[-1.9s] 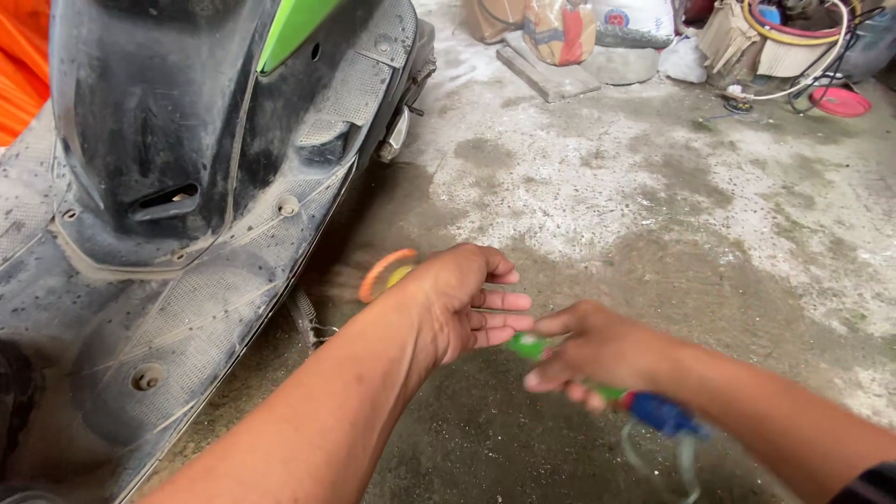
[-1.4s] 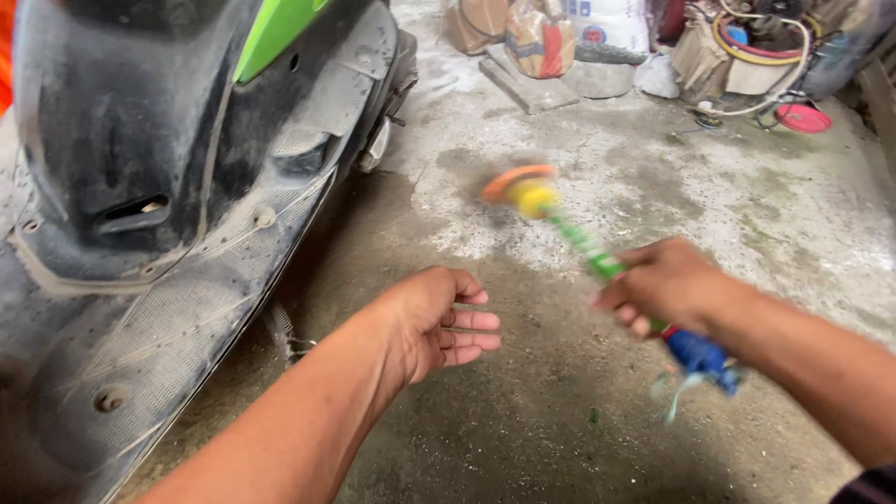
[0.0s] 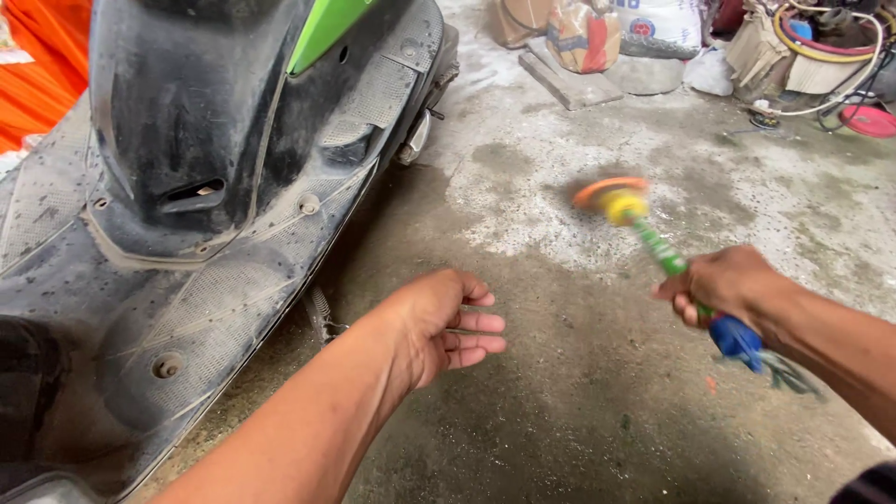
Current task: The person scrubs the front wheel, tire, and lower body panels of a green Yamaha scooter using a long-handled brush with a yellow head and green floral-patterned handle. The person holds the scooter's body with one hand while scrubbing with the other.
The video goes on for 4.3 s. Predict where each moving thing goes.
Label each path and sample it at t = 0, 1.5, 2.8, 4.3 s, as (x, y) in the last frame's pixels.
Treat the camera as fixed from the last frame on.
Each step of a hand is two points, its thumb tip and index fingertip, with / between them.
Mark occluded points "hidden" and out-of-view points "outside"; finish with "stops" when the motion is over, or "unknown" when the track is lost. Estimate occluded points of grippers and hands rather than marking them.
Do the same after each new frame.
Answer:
brush with yellow head and green floral handle: (659, 251) (580, 293) (535, 296) (629, 233)
left hand: (478, 294)/(488, 302) (489, 293)/(501, 297) (507, 288)/(518, 296) (482, 300)/(492, 305)
right hand: (655, 293)/(663, 287) (609, 346)/(605, 317) (564, 358)/(555, 330) (631, 294)/(635, 280)

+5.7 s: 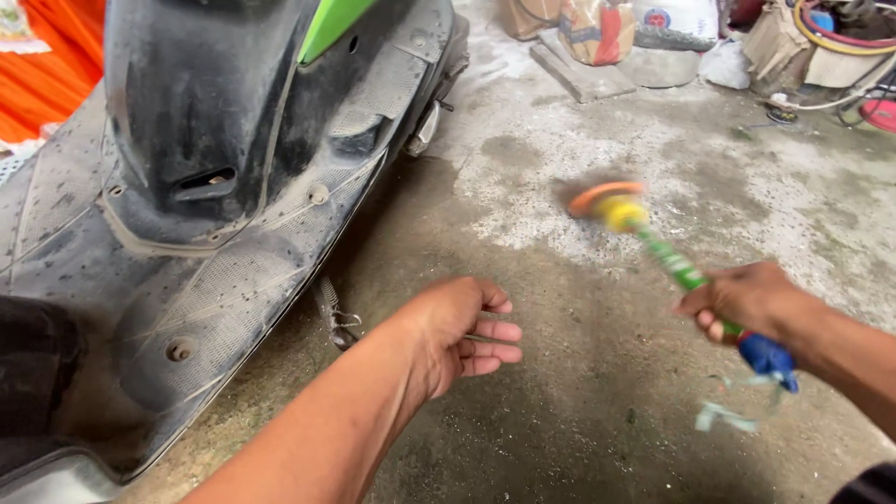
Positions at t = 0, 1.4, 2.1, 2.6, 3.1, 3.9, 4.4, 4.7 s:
brush with yellow head and green floral handle: (669, 259) (516, 366) (547, 288) (636, 252) (495, 332) (520, 257) (503, 280) (492, 265)
left hand: (494, 303)/(506, 310) (527, 292)/(534, 298) (521, 288)/(491, 301) (489, 301)/(462, 304) (386, 283)/(368, 274) (363, 234)/(363, 196) (393, 251)/(369, 218) (392, 261)/(373, 243)
right hand: (676, 307)/(680, 294) (527, 406)/(515, 380) (576, 346)/(574, 317) (637, 304)/(655, 281) (542, 391)/(527, 348) (540, 311)/(535, 279) (527, 313)/(513, 302) (513, 279)/(519, 293)

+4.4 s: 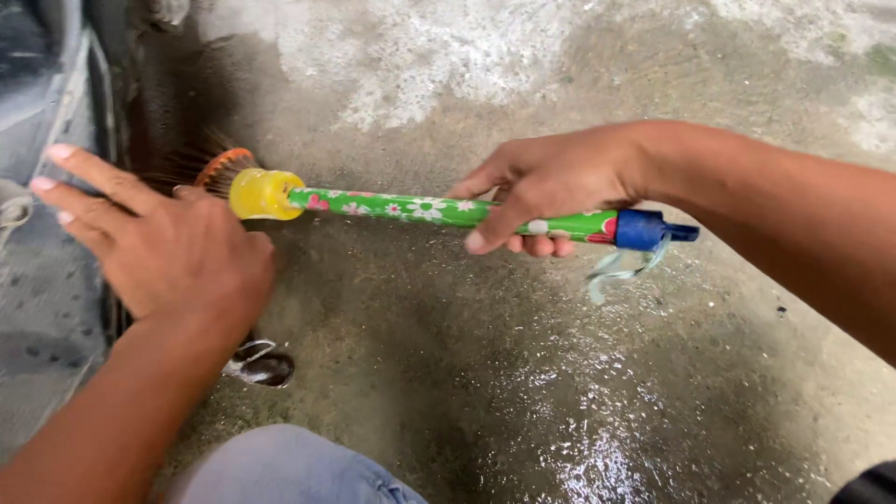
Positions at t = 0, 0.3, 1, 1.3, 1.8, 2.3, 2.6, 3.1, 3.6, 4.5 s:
brush with yellow head and green floral handle: (420, 209) (392, 191) (328, 174) (356, 172) (356, 258) (379, 79) (370, 195) (389, 181) outside (388, 74)
left hand: (230, 233)/(152, 200) (237, 248)/(188, 236) (180, 289)/(164, 280) (266, 321)/(271, 324) (286, 286)/(275, 308) (316, 291)/(295, 306) (372, 259)/(335, 261) (372, 153)/(346, 215) (345, 100)/(332, 172) (312, 175)/(262, 200)
right hand: (481, 247)/(449, 231) (432, 198)/(452, 214) (393, 179)/(357, 157) (435, 167)/(432, 183) (450, 271)/(426, 238) (462, 128)/(453, 120) (460, 217)/(433, 176) (460, 222)/(439, 202) (506, 63)/(513, 55) (446, 152)/(448, 142)

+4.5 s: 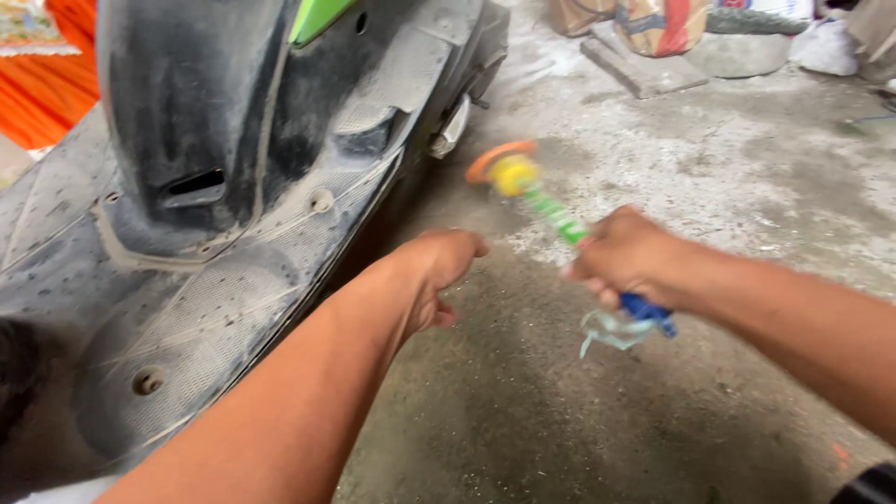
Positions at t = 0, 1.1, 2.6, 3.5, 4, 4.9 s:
brush with yellow head and green floral handle: (557, 217) (461, 302) (521, 229) (518, 230) (517, 233) (519, 260)
left hand: (484, 248)/(446, 250) (473, 250)/(448, 257) (483, 252)/(456, 254) (482, 253)/(458, 257) (483, 253)/(457, 257) (500, 250)/(474, 254)
right hand: (570, 276)/(576, 272) (496, 347)/(503, 304) (543, 280)/(562, 250) (542, 281)/(560, 251) (542, 284)/(559, 254) (563, 302)/(560, 286)

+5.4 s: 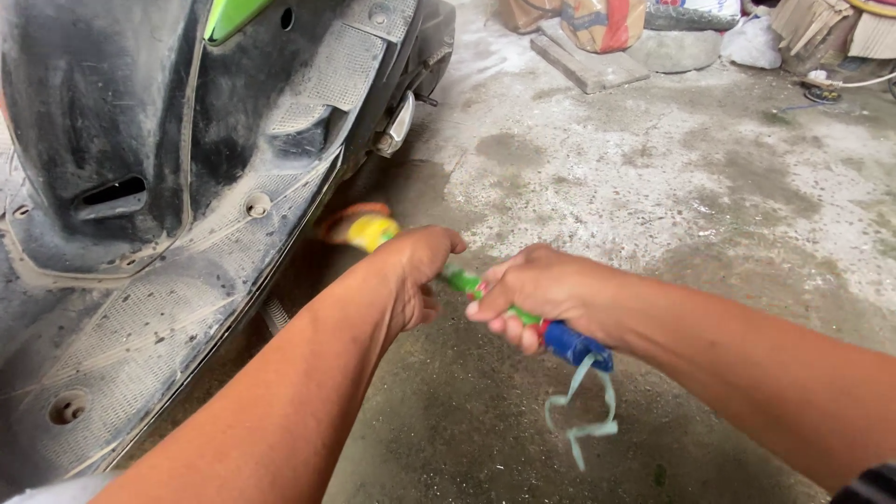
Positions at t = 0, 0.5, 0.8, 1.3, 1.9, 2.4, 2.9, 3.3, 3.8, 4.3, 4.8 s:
brush with yellow head and green floral handle: (459, 279) (563, 192) (449, 291) (538, 205) (568, 202) (450, 292) (494, 216) (490, 250) (448, 269) (569, 201) (449, 301)
left hand: (465, 244)/(426, 260) (473, 245)/(433, 261) (481, 243)/(447, 260) (467, 250)/(430, 267) (469, 246)/(434, 264) (441, 240)/(419, 265) (425, 233)/(403, 263) (426, 240)/(399, 269) (436, 229)/(402, 255) (435, 232)/(419, 250) (428, 249)/(400, 267)
right hand: (485, 314)/(482, 311) (571, 246)/(579, 245) (477, 324)/(478, 312) (556, 257)/(559, 251) (575, 249)/(579, 252) (478, 329)/(489, 296) (516, 272)/(524, 261) (520, 295)/(525, 283) (471, 313)/(483, 284) (571, 253)/(579, 251) (492, 345)/(497, 303)

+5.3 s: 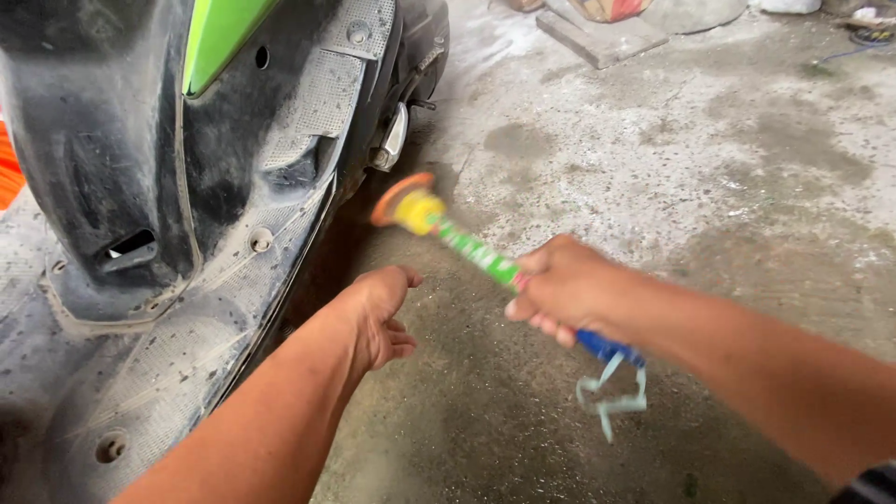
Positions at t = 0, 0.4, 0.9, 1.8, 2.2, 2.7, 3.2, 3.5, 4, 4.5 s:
brush with yellow head and green floral handle: (479, 253) (527, 232) (447, 306) (478, 278) (519, 224) (557, 188) (568, 217) (554, 215) (530, 196) (522, 173)
left hand: (422, 278)/(388, 303) (427, 284)/(389, 309) (435, 273)/(400, 299) (448, 277)/(411, 300) (472, 257)/(443, 290) (495, 236)/(475, 276) (511, 217)/(475, 253) (477, 206)/(433, 222) (404, 155)/(354, 78) (412, 161)/(363, 82)
right hand: (520, 312)/(530, 274) (557, 274)/(561, 259) (486, 345)/(488, 303) (533, 317)/(529, 282) (577, 275)/(572, 249) (592, 237)/(584, 213) (623, 257)/(607, 234) (635, 250)/(606, 228) (584, 233)/(566, 220) (574, 199)/(552, 196)

